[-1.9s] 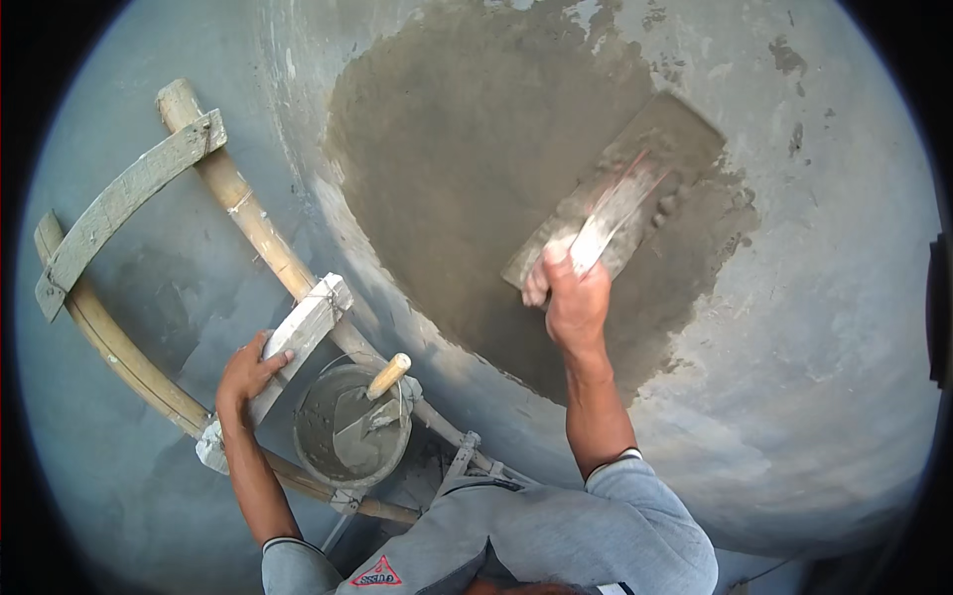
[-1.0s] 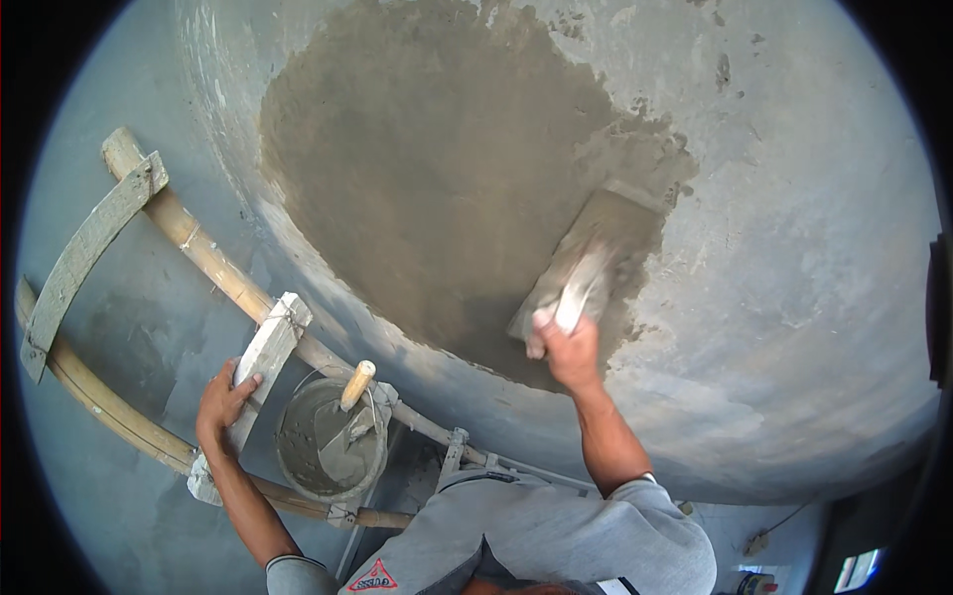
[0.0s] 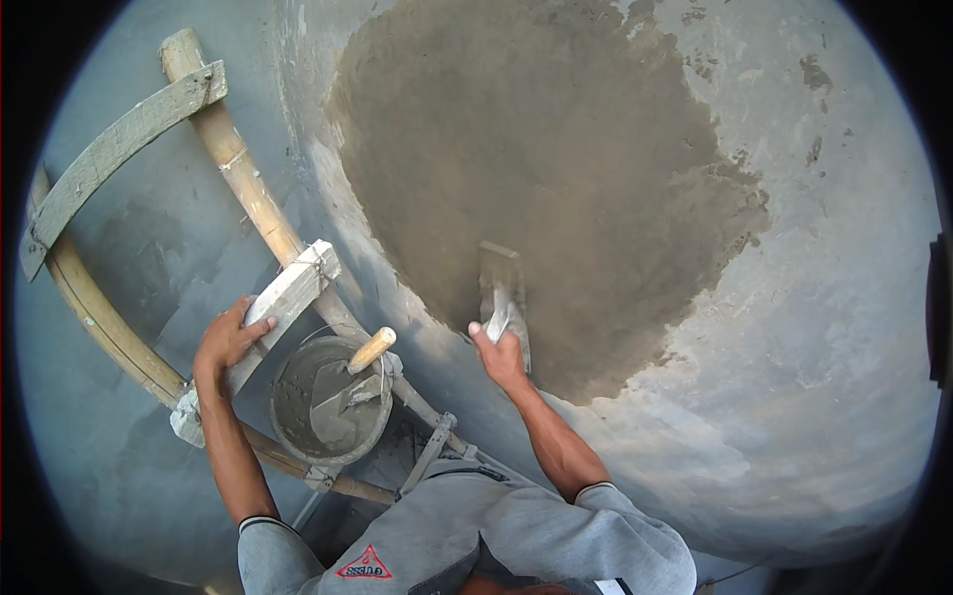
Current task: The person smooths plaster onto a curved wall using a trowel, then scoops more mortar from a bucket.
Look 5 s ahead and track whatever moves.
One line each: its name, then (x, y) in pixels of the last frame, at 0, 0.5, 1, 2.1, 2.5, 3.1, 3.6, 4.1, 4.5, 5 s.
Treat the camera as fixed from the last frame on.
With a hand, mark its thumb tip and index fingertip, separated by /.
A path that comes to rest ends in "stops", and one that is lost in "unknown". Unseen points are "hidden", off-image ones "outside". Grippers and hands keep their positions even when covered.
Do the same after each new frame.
rectangular plastering trowel: (503, 305) (546, 356) (571, 371) (428, 260) (477, 336) (446, 316) (485, 355) (475, 359) (457, 315) (392, 216)
right hand: (474, 323)/(481, 344) (523, 374)/(530, 389) (551, 390)/(556, 406) (397, 280)/(409, 296) (460, 354)/(469, 363) (437, 337)/(451, 343) (476, 372)/(492, 380) (467, 374)/(481, 382) (438, 332)/(452, 336) (366, 238)/(386, 255)

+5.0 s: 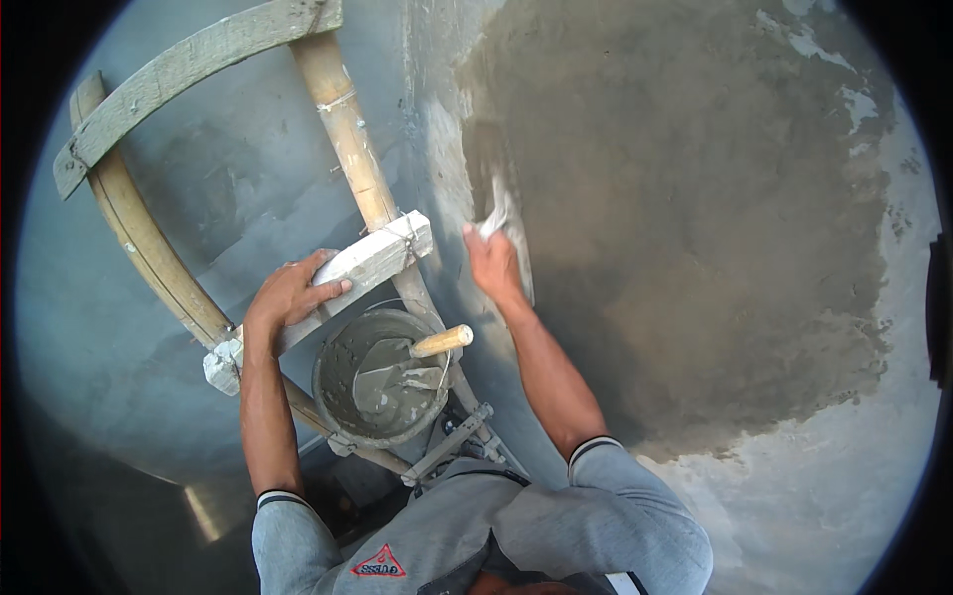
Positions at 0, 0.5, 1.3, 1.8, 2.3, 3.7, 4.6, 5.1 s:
rectangular plastering trowel: (499, 208) outside (493, 91) (524, 48) (569, 8) outside hidden hidden
right hand: (466, 225)/(481, 246) outside/(469, 38) (449, 100)/(454, 117) (466, 65)/(476, 86) outside/(517, 39) outside/(544, 25) unknown

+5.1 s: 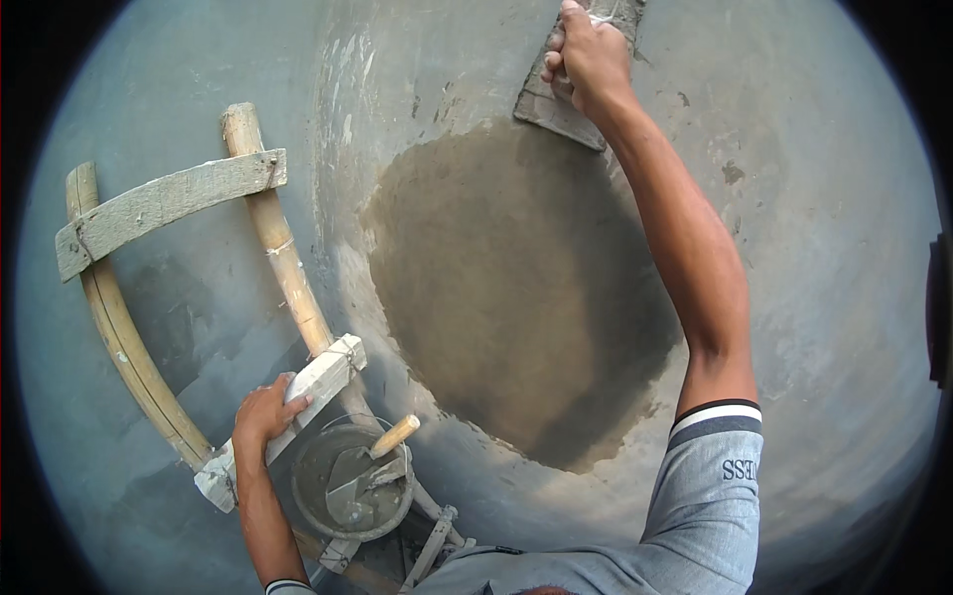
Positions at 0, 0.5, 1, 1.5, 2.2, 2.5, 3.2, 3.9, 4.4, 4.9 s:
rectangular plastering trowel: (587, 52) (606, 46) (661, 20) (699, 25) (681, 39) (645, 37) (551, 48) (477, 64) (469, 56) (529, 22)
right hand: outside/(586, 18) outside/(603, 10) outside outside outside outside/(635, 5) outside/(537, 25) (474, 9)/(468, 38) (467, 20)/(462, 47) (482, 0)/(478, 32)

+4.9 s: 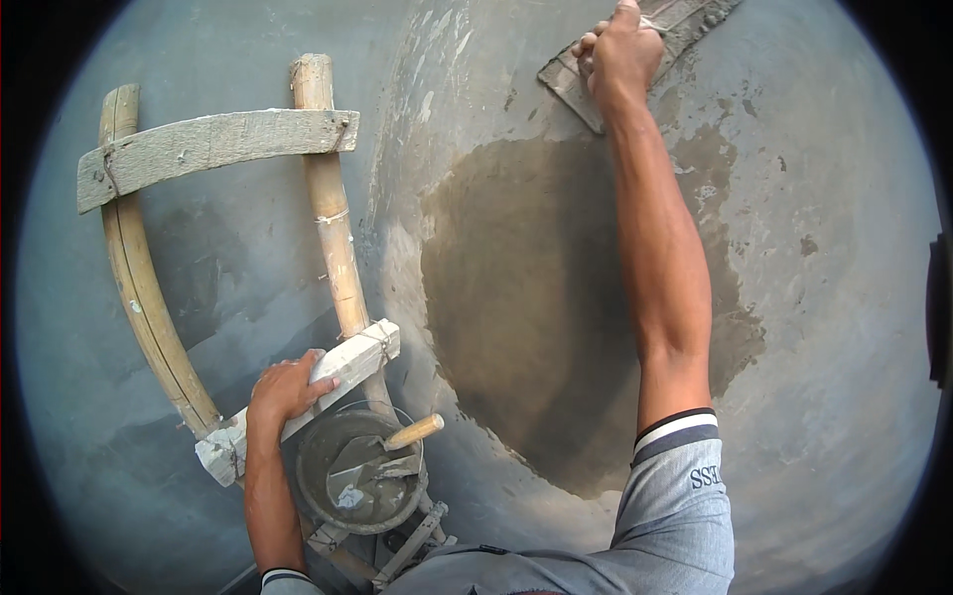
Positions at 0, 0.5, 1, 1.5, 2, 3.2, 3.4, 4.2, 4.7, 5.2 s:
rectangular plastering trowel: (640, 42) (616, 36) (504, 76) (451, 119) (562, 100) (680, 134) (764, 109) (751, 110) (729, 159) (748, 210)
right hand: (598, 7)/(586, 38) (590, 4)/(572, 33) (484, 50)/(482, 79) (433, 106)/(447, 126) (547, 67)/(549, 94) (690, 73)/(687, 99) (789, 40)/(778, 53) (794, 36)/(780, 49) (743, 98)/(728, 122) (755, 179)/(738, 199)

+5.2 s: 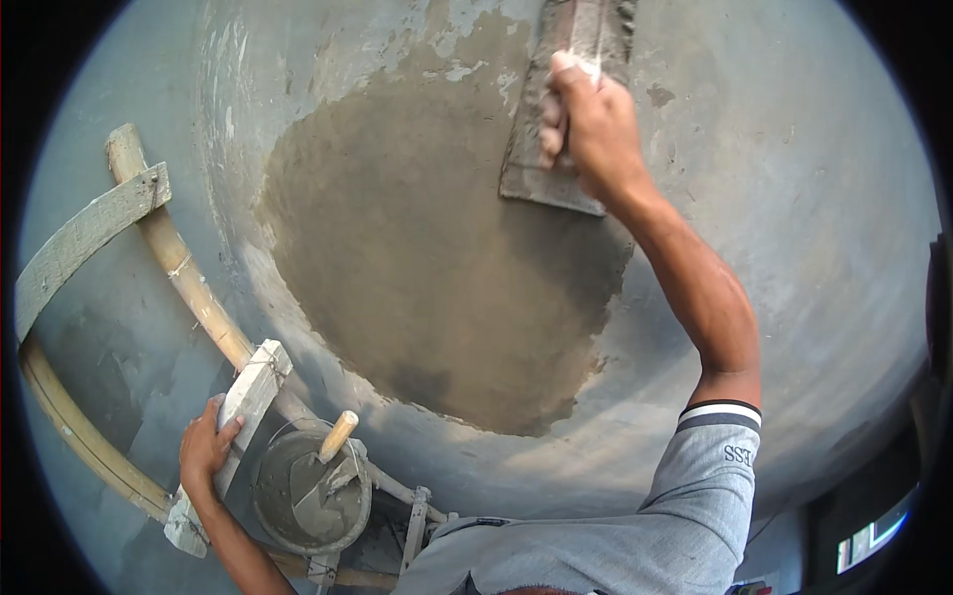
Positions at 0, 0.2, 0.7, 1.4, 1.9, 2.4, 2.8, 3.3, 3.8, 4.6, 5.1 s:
rectangular plastering trowel: (572, 82) (670, 37) (638, 99) (757, 83) (708, 147) (632, 207) (628, 174) (612, 154) (705, 162) (674, 246) (685, 231)
right hand: (565, 44)/(556, 76) outside (671, 46)/(648, 75) (805, 42)/(779, 46) (741, 119)/(706, 133) (630, 226)/(610, 241) (638, 178)/(611, 190) (607, 157)/(585, 175) (707, 158)/(670, 167) (656, 285)/(633, 290) (687, 254)/(654, 254)

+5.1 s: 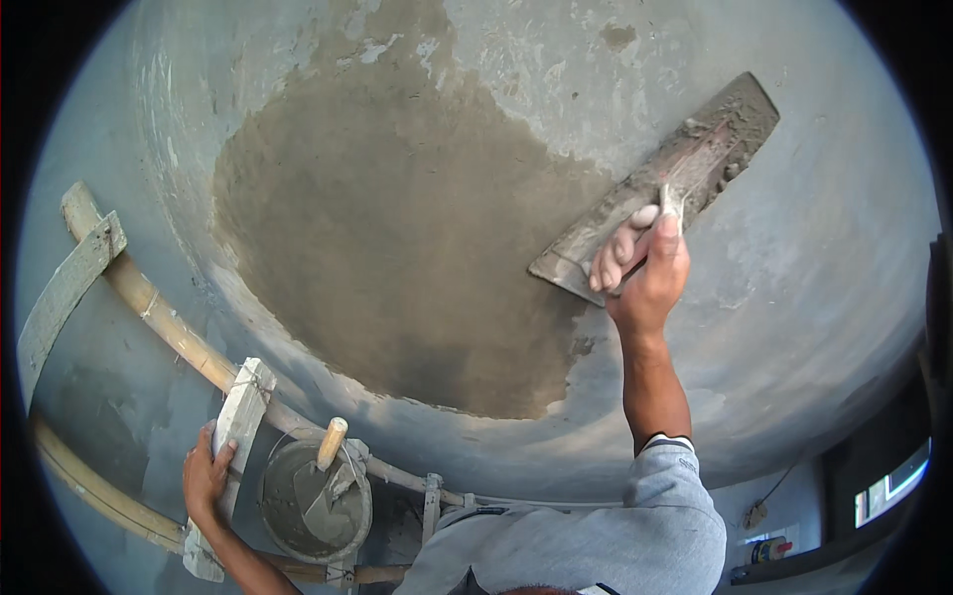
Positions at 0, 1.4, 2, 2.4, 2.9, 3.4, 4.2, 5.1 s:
rectangular plastering trowel: (663, 190) (336, 366) (182, 164) (212, 29) (247, 20) (310, 41) (323, 50) outside
left hand: (230, 443)/(210, 420) (386, 410)/(372, 396) (131, 183)/(156, 185) (155, 20)/(176, 18) outside/(212, 7) (234, 7)/(255, 21) (273, 9)/(295, 34) outside
right hand: (667, 218)/(628, 220) (374, 419)/(361, 393) (723, 361)/(723, 339) (727, 338)/(736, 343) (730, 344)/(744, 343) (735, 339)/(747, 341) (737, 338)/(744, 343) (743, 347)/(747, 332)

